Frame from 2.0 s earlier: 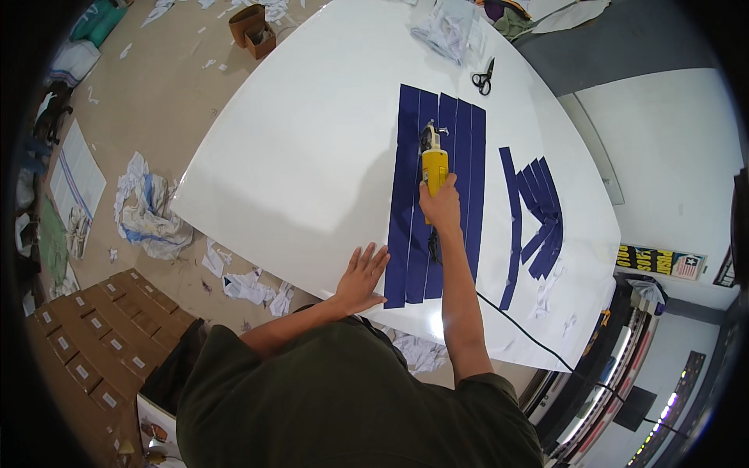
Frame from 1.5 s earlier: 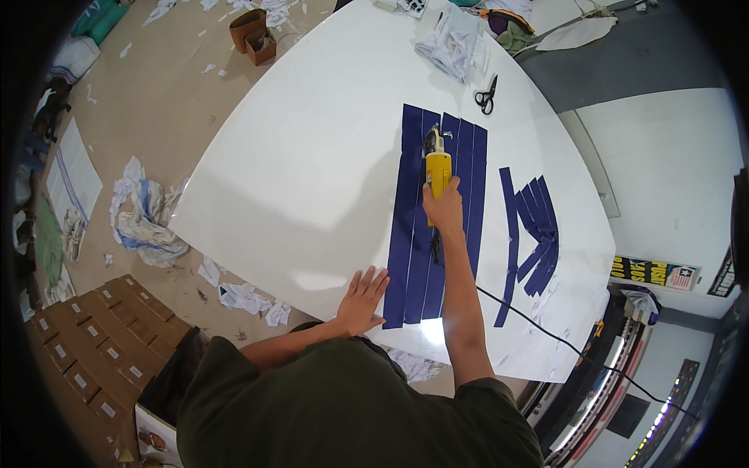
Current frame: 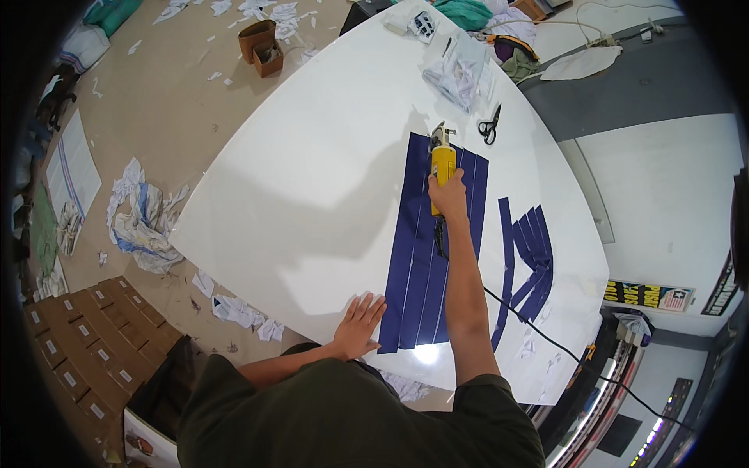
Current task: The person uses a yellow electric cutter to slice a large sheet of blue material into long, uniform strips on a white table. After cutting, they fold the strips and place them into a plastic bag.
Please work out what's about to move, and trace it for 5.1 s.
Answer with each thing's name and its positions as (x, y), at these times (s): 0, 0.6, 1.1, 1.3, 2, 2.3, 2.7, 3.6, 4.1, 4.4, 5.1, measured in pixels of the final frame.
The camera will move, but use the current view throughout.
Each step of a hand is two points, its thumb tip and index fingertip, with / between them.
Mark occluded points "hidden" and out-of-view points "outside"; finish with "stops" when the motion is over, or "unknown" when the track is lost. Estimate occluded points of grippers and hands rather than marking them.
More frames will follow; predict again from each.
yellow electric cutter: (444, 161) (448, 152) (489, 272) (493, 327) (509, 382) (516, 373) (522, 369) (532, 373) stops
blue fabric strip: (508, 271) (508, 271) (508, 271) (508, 271) (508, 271) (508, 271) (508, 271) (497, 273) (467, 253) stops
right hand: (432, 176)/(455, 175) (436, 165)/(460, 165) (483, 275)/(485, 277) (484, 329)/(485, 331) (510, 380)/(501, 383) (519, 373)/(509, 374) (522, 370)/(518, 378) (478, 352)/(479, 352) (448, 351)/(449, 353) (443, 350)/(443, 352) (451, 339)/(449, 341)

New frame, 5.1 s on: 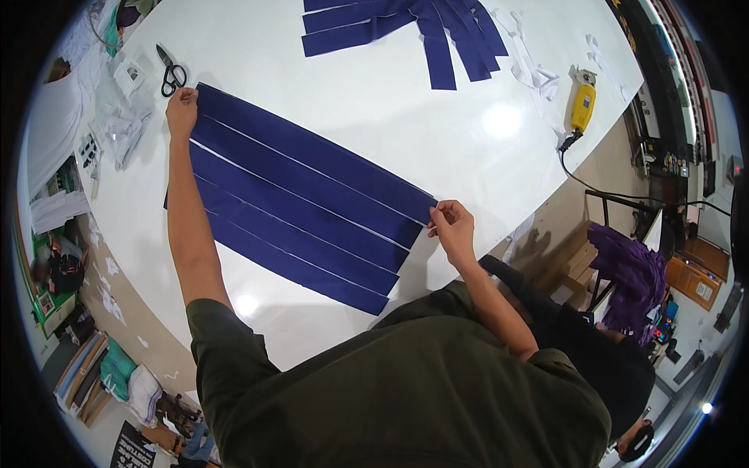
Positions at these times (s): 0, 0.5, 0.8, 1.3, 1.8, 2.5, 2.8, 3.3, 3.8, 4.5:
left hand: (195, 91)/(192, 92) (196, 92)/(193, 93) (197, 94)/(192, 97) (196, 95)/(195, 96) (200, 97)/(198, 97) (185, 91)/(184, 91) (192, 94)/(190, 93) (187, 95)/(185, 93) (175, 95)/(174, 92) (183, 102)/(177, 100)
right hand: (432, 209)/(434, 210) (437, 210)/(439, 212) (438, 209)/(440, 213) (441, 209)/(442, 215) (442, 209)/(443, 216) (442, 210)/(443, 216) (437, 208)/(438, 214) (431, 207)/(433, 213) (429, 209)/(431, 215) (427, 201)/(435, 191)

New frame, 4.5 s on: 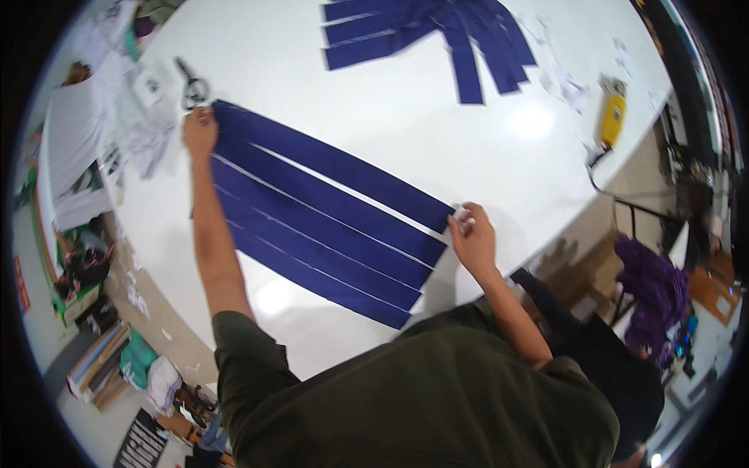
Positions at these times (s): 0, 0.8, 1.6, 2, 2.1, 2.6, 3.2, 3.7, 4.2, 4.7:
blue fabric strip: (336, 163) (352, 152) (474, 220) (514, 176) (533, 167) (435, 262) (430, 271) (425, 270) (429, 261) (348, 332)
blue fabric strip: (328, 199) (328, 199) (328, 199) (332, 126) (336, 100) (328, 80) stops
blue fabric strip: (316, 227) (316, 227) (316, 227) (320, 163) (325, 144) (321, 131) stops
blue fabric strip: (307, 250) (307, 250) (307, 250) (314, 198) (324, 181) (325, 172) stops
blue fabric strip: (297, 273) (297, 273) (297, 273) (318, 214) (325, 198) (331, 186) stops
left hand: (208, 111)/(202, 108) (221, 106)/(218, 105) (375, 304)/(372, 302) (416, 159)/(413, 156) (416, 161)/(413, 157) (318, 320)/(316, 317) (328, 307)/(321, 311) (319, 308)/(323, 320) (313, 308)/(312, 315) (268, 287)/(260, 291)
right hand: (452, 219)/(461, 209) (482, 204)/(484, 206) (550, 158)/(548, 154) (564, 110)/(561, 107) (573, 111)/(571, 108) (534, 159)/(531, 155) (531, 170)/(534, 161) (529, 174)/(531, 173) (525, 181)/(528, 174) (500, 156)/(504, 151)

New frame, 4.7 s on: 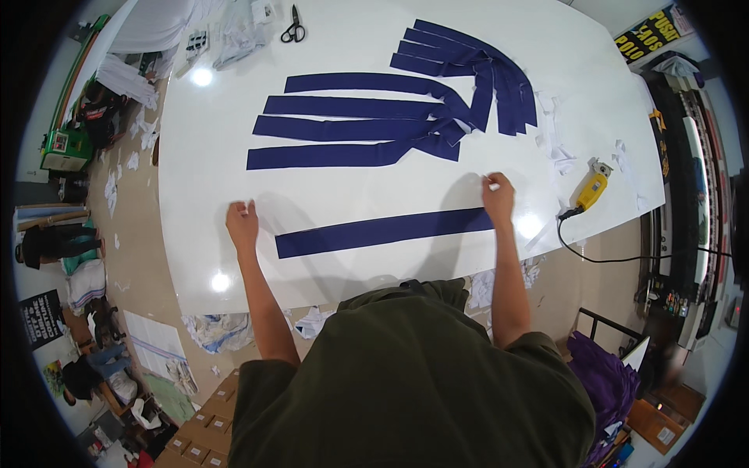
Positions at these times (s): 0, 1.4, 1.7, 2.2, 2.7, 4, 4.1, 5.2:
blue fabric strip: (349, 130) (349, 130) (349, 130) (349, 130) (349, 130) (354, 132) (356, 132) (396, 204)
blue fabric strip: (345, 156) (389, 232) stops
left hand: (251, 201)/(242, 203) (273, 239)/(269, 239) (276, 241)/(270, 241) (277, 249)/(272, 247) (274, 256)/(270, 254) (255, 132)/(241, 132) (258, 128)/(245, 127) (261, 206)/(258, 204)
right hand: (485, 179)/(490, 178) (502, 215)/(508, 216) (508, 218)/(512, 215) (511, 218)/(513, 216) (513, 218)/(516, 216) (458, 143)/(465, 144) (459, 144)/(466, 145) (523, 192)/(524, 183)

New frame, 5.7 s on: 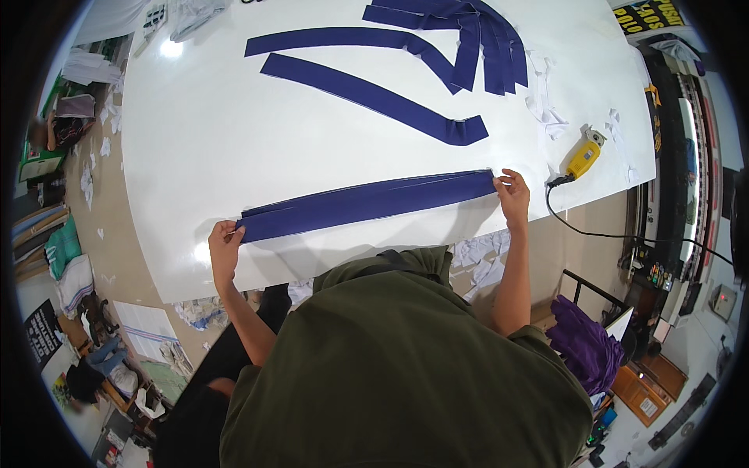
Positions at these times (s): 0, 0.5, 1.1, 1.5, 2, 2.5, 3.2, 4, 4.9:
blue fabric strip: (360, 36) (360, 36) (360, 36) (360, 36) (360, 36) (360, 36) (360, 36) (360, 36) (369, 55)
blue fabric strip: (377, 98) (377, 98) (377, 98) (377, 98) (377, 98) (385, 106) (365, 201) stops
left hand: (240, 228)/(235, 225) (243, 224)/(237, 222) (242, 225)/(236, 226) (245, 220)/(237, 220) (247, 109)/(238, 107) (254, 87)/(247, 93) (241, 218)/(237, 220) (246, 221)/(240, 221) (267, 56)/(260, 45)
right hand: (495, 180)/(502, 171) (494, 180)/(502, 172) (490, 181)/(497, 169) (495, 182)/(500, 171) (482, 128)/(490, 124) (502, 148)/(503, 149) (487, 186)/(493, 185) (492, 182)/(495, 181) (459, 121)/(461, 120)

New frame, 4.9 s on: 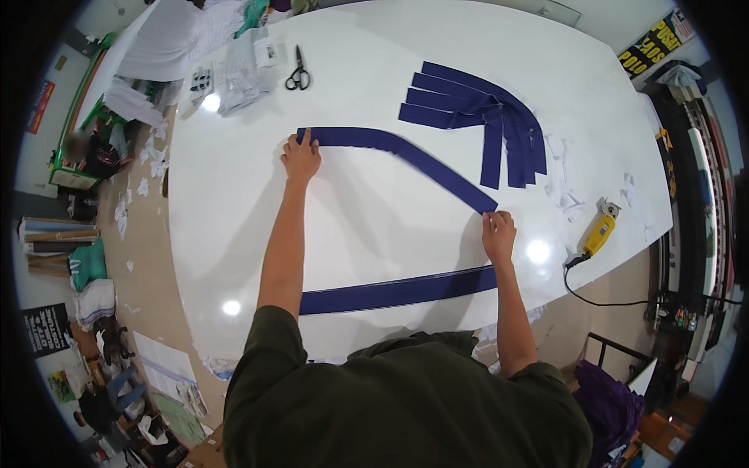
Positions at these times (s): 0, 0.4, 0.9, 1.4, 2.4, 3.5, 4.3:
blue fabric strip: (404, 149) (396, 186) (395, 289) (402, 286) (403, 286) (400, 290) (396, 290)
left hand: (311, 145)/(304, 133) (287, 164)/(281, 159) (270, 283)/(271, 283) (289, 296)/(284, 304) (287, 297)/(281, 306) (288, 299)/(284, 304) (278, 299)/(272, 296)
right hand: (485, 215)/(487, 214) (496, 219)/(499, 217) (511, 270)/(512, 269) (513, 274)/(519, 268) (511, 271)/(513, 272) (515, 268)/(517, 267) (500, 217)/(504, 213)

